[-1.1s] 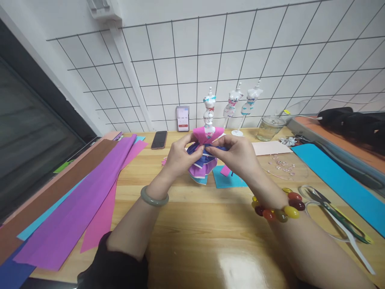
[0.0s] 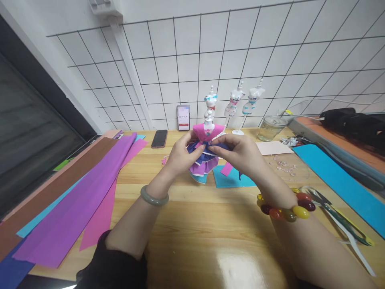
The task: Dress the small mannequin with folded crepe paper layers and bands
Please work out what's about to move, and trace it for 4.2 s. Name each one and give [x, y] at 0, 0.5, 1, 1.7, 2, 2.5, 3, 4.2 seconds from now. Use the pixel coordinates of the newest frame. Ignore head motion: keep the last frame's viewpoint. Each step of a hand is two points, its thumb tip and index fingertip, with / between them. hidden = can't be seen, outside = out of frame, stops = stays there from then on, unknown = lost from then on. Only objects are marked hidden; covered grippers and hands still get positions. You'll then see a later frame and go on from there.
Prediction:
small mannequin in a pink-topped tiered paper dress: [205, 150] [206, 150] [206, 150] [204, 153] [198, 152] [195, 154] [200, 156] [200, 156]
dark blue crepe paper strip with white edge: [208, 150] [208, 151] [208, 152] [208, 155] [205, 151] [197, 152] [203, 156] [205, 157]
left hand: [206, 147]/[206, 132] [209, 151]/[208, 132] [208, 151]/[207, 132] [209, 147]/[203, 136] [204, 141]/[199, 132] [200, 139]/[197, 131] [208, 147]/[205, 133] [206, 152]/[205, 135]
right hand: [211, 149]/[209, 147] [210, 145]/[213, 149] [210, 145]/[217, 148] [210, 148]/[210, 146] [210, 148]/[211, 142] [205, 154]/[200, 155] [211, 147]/[210, 147] [213, 153]/[211, 155]

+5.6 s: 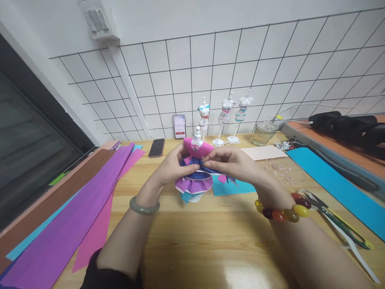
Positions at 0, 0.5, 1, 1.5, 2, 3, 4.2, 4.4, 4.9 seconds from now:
small mannequin in a pink-topped tiered paper dress: [195, 166] [195, 165] [195, 165] [195, 165] [197, 165] [197, 165] [187, 166] [187, 164] [192, 167]
dark blue crepe paper strip with white edge: [200, 166] [202, 166] [202, 166] [200, 167] [200, 168] [202, 169] [189, 162] [189, 162] [196, 169]
left hand: [201, 168]/[200, 147] [202, 167]/[200, 147] [202, 163]/[200, 147] [202, 165]/[202, 148] [203, 168]/[203, 148] [206, 163]/[204, 149] [194, 150]/[191, 143] [193, 151]/[191, 142] [200, 161]/[199, 147]

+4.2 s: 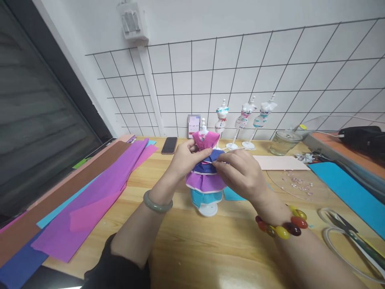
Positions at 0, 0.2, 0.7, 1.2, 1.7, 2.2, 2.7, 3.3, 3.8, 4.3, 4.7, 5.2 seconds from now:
dark blue crepe paper strip with white edge: [208, 162] [208, 162] [214, 170] [216, 170] [217, 169] [215, 169] [215, 170] [214, 169] [214, 169] [215, 170] [215, 170] [210, 160]
left hand: [214, 151]/[211, 144] [213, 151]/[210, 143] [219, 163]/[218, 149] [220, 165]/[220, 152] [219, 164]/[222, 154] [216, 162]/[215, 146] [217, 165]/[216, 148] [216, 164]/[217, 148] [217, 167]/[217, 147] [218, 167]/[218, 149] [223, 164]/[219, 150] [212, 151]/[209, 145]
right hand: [220, 166]/[215, 167] [220, 166]/[216, 166] [221, 163]/[220, 161] [217, 170]/[220, 169] [216, 170]/[221, 169] [218, 167]/[219, 166] [219, 164]/[222, 169] [220, 165]/[218, 168] [219, 167]/[219, 164] [218, 166]/[221, 163] [217, 166]/[222, 163] [217, 163]/[213, 160]

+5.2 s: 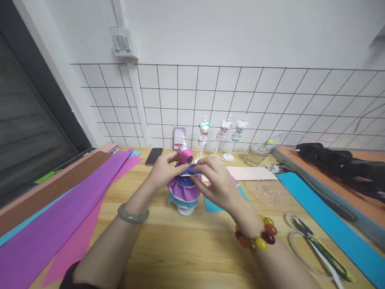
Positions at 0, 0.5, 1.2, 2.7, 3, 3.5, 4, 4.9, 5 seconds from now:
dark blue crepe paper strip with white edge: [189, 173] [187, 175] [188, 177] [190, 182] stops
left hand: [191, 165]/[190, 158] [190, 165]/[186, 148] [192, 175]/[194, 154] [192, 176]/[197, 160] [191, 179]/[197, 160] [192, 176]/[198, 158] [192, 177]/[198, 159] [197, 176]/[199, 163] [198, 176]/[199, 164]
right hand: [195, 176]/[192, 173] [193, 180]/[186, 180] [192, 176]/[194, 178] [194, 178]/[195, 181] [193, 183]/[194, 188] [195, 179]/[192, 181] [194, 175]/[195, 178] stops

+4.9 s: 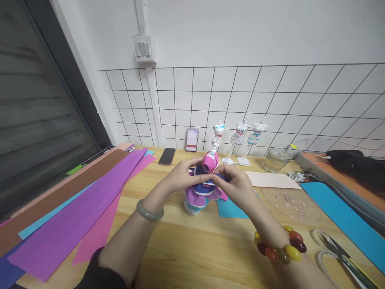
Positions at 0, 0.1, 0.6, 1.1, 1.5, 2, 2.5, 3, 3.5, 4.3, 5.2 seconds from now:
left hand: [213, 178]/[215, 165] [214, 178]/[215, 166] [209, 174]/[211, 170] [208, 175]/[210, 168] [206, 175]/[211, 166] [208, 173]/[213, 167] [207, 175]/[214, 166] [208, 176]/[214, 166] [207, 177]/[214, 169] [209, 174]/[214, 169] [209, 176]/[211, 172]

